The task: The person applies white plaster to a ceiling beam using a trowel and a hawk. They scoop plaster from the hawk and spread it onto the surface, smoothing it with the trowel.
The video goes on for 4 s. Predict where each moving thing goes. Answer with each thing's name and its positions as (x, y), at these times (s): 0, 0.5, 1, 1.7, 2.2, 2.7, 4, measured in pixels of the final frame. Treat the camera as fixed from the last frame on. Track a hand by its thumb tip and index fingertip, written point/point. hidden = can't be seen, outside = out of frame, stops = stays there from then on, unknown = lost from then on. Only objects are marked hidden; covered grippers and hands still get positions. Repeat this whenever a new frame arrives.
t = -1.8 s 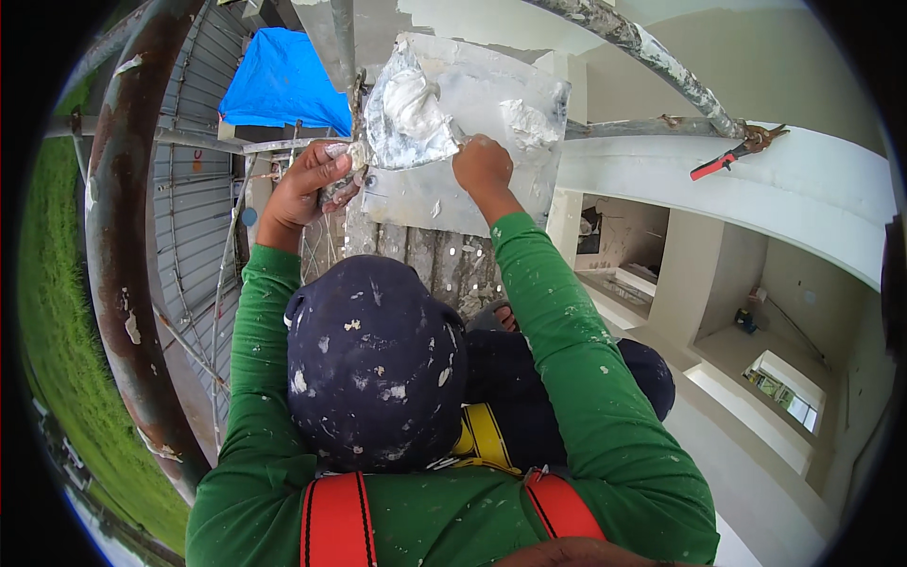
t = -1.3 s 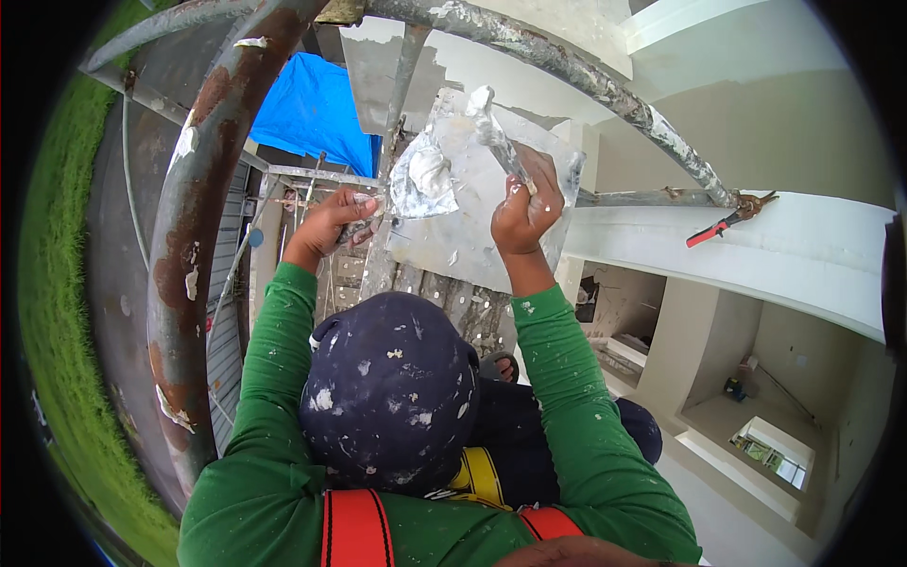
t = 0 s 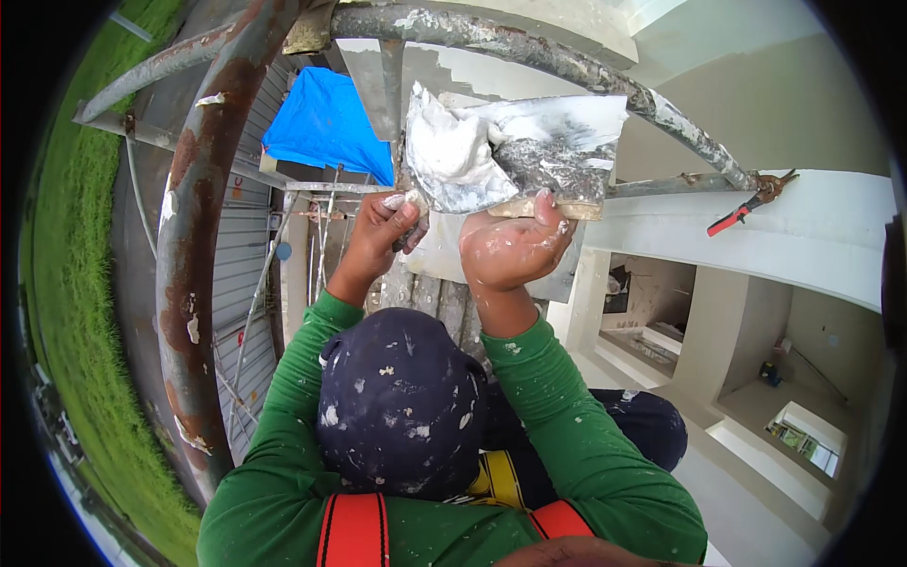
wide putty knife with handle: (446, 160) (439, 164) (394, 33) hidden hidden hidden hidden
rectangular metal plaster scraper: (550, 156) (492, 159) (538, 215) outside outside outside hidden
left hand: (414, 203)/(415, 229) (408, 208)/(417, 235) (358, 131)/(403, 158) unknown
right hand: (527, 196)/(546, 199) (498, 198)/(494, 151) (560, 240)/(547, 240) outside outside outside unknown

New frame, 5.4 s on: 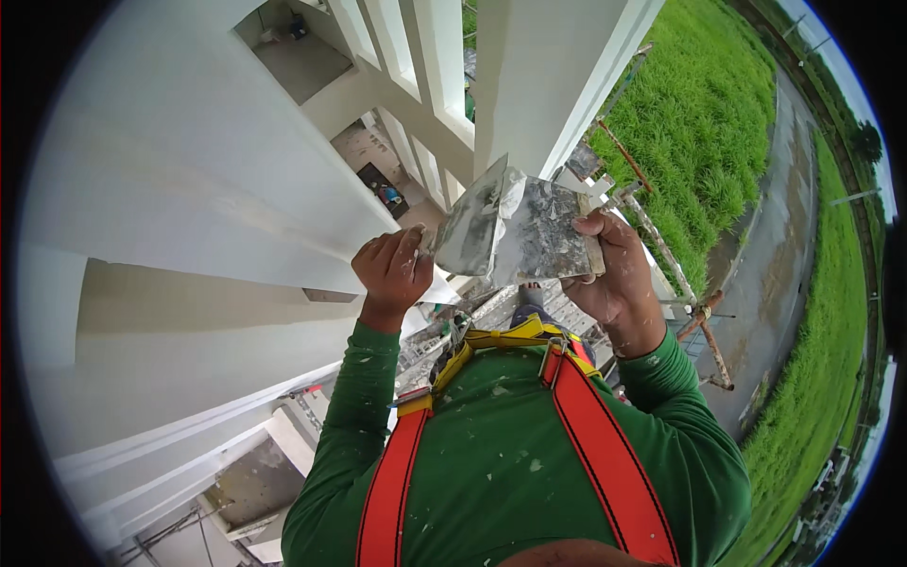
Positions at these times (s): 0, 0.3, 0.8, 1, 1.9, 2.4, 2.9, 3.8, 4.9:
wide putty knife with handle: (471, 227) (501, 184) (489, 119) (528, 181) (489, 200) (481, 216) (474, 236) (504, 205) (489, 201)
rectangular metal plaster scraper: (550, 230) (659, 148) (686, 105) outside hidden hidden outside hidden hidden
left hand: (424, 243)/(420, 226) (458, 208)/(447, 194) (475, 167)/(465, 165) (510, 220)/(498, 224) (482, 242)/(482, 250) (476, 259)/(475, 271) (463, 278)/(460, 291) (498, 249)/(495, 261) (484, 242)/(482, 259)
right hand: (577, 223)/(555, 211) (686, 166)/(669, 141) (710, 118)/(703, 106) unknown

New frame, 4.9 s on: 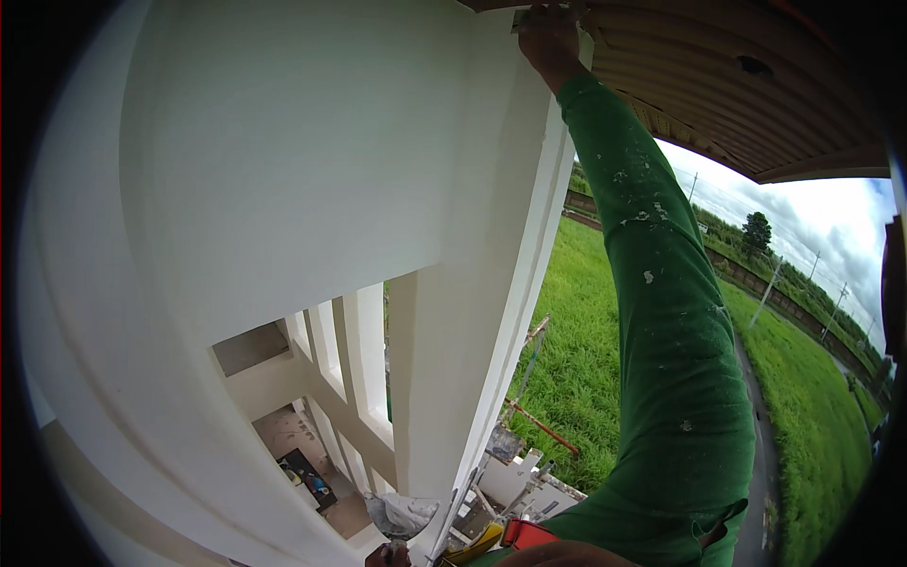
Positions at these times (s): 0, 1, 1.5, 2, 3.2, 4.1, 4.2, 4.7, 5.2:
wide putty knife with handle: (400, 515) (406, 505) (400, 511) (395, 513) (395, 519) (403, 512) (390, 519) (397, 526) (380, 524)
rectangular metal plaster scraper: (546, 18) (538, 50) (538, 15) (528, 29) (499, 265) (517, 104) (519, 86) (503, 299) (500, 297)
right hand: (524, 21)/(532, 15) (514, 56)/(518, 50) (522, 36)/(530, 26) (509, 48)/(516, 40) (482, 288)/(489, 275) (519, 56)/(526, 52) (507, 95)/(514, 88) (482, 320)/(488, 312) (521, 33)/(531, 27)

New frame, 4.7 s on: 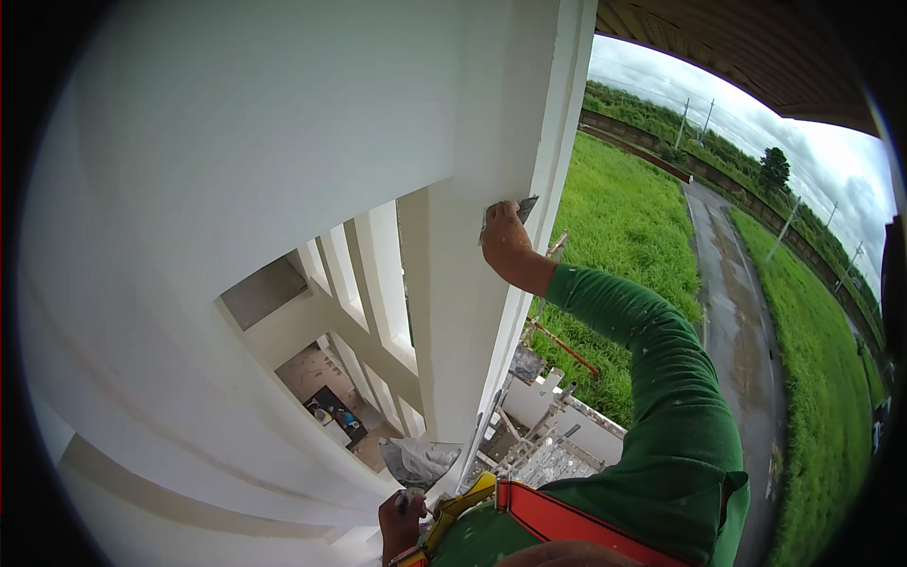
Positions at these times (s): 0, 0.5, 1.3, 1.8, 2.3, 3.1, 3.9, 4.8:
wide putty knife with handle: (418, 464) (401, 463) (415, 466) (422, 396) (450, 377) (472, 358) (487, 405) (567, 416)
rectangular metal plaster scraper: (513, 214) (510, 212) (505, 210) (502, 325) (504, 366) (502, 383) (463, 445) (455, 402)
left hand: (415, 499)/(418, 504) (414, 492)/(417, 503) (419, 501)/(421, 505) (426, 440)/(434, 452) (469, 417)/(471, 412) (477, 401)/(488, 398) (443, 450)/(443, 437) (445, 399)/(444, 391)
right hand: (493, 237)/(498, 228) outside (488, 233)/(493, 224) (517, 351)/(511, 339) (512, 384)/(509, 384) (498, 419)/(495, 423) (511, 429)/(515, 422) (572, 434)/(578, 436)

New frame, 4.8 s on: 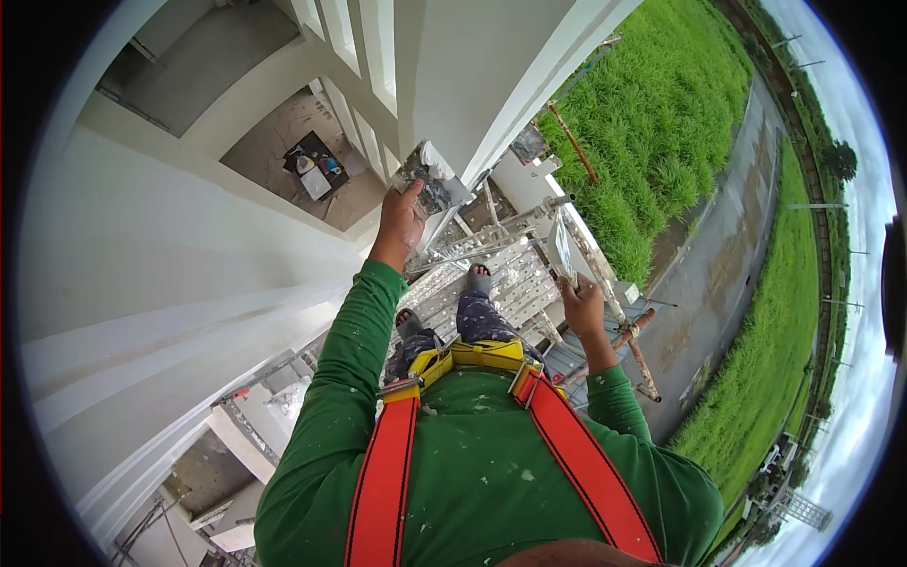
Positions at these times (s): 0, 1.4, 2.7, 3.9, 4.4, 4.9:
wide putty knife with handle: (564, 254) (551, 224) (592, 253) (577, 231) (594, 256) (581, 252)
rectangular metal plaster scraper: (431, 187) (478, 79) (451, 135) (425, 87) (485, 141) (453, 138)
left hand: (418, 182)/(421, 169) (475, 69)/(475, 77) (450, 123)/(449, 129) (433, 89)/(423, 92) (491, 163)/(477, 146) (452, 134)/(452, 139)
right hand: (561, 280)/(565, 284) (568, 247)/(574, 246) (600, 277)/(608, 278) (587, 255)/(595, 256) (604, 282)/(613, 286) (594, 275)/(606, 280)

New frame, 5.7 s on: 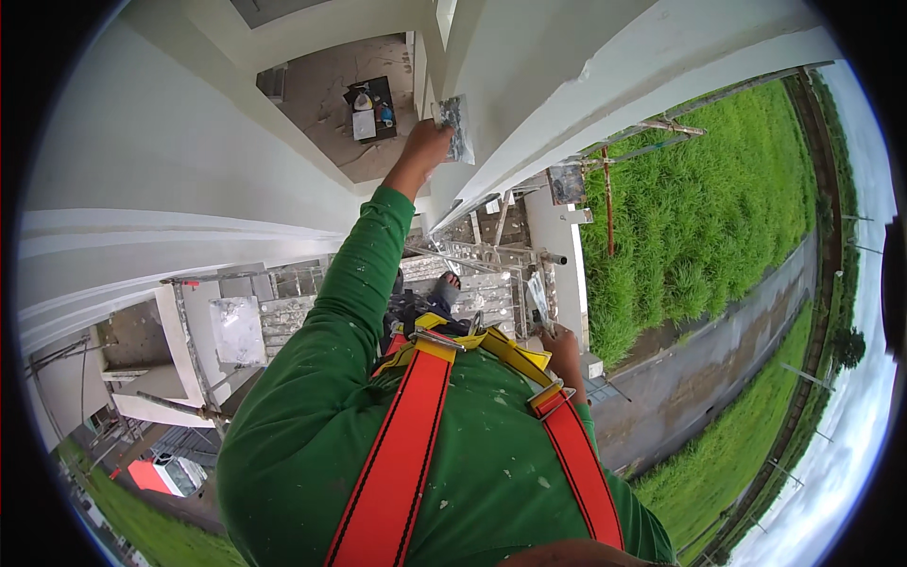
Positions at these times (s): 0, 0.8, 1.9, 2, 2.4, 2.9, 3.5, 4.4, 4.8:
wide putty knife with handle: (539, 301) (530, 305) (521, 258) (538, 258) (528, 271) (541, 299) (551, 304) (564, 279) (581, 290)
rectangular metal plaster scraper: (455, 130) (446, 146) outside outside outside (439, 138) (485, 120) outside hidden
right hand: (537, 329)/(545, 331) (533, 335)/(541, 337) (533, 288)/(541, 287) (539, 287)/(547, 288) (532, 303)/(544, 304) (527, 325)/(534, 327) (529, 343)/(534, 341) (546, 305)/(545, 316) (558, 312)/(554, 325)

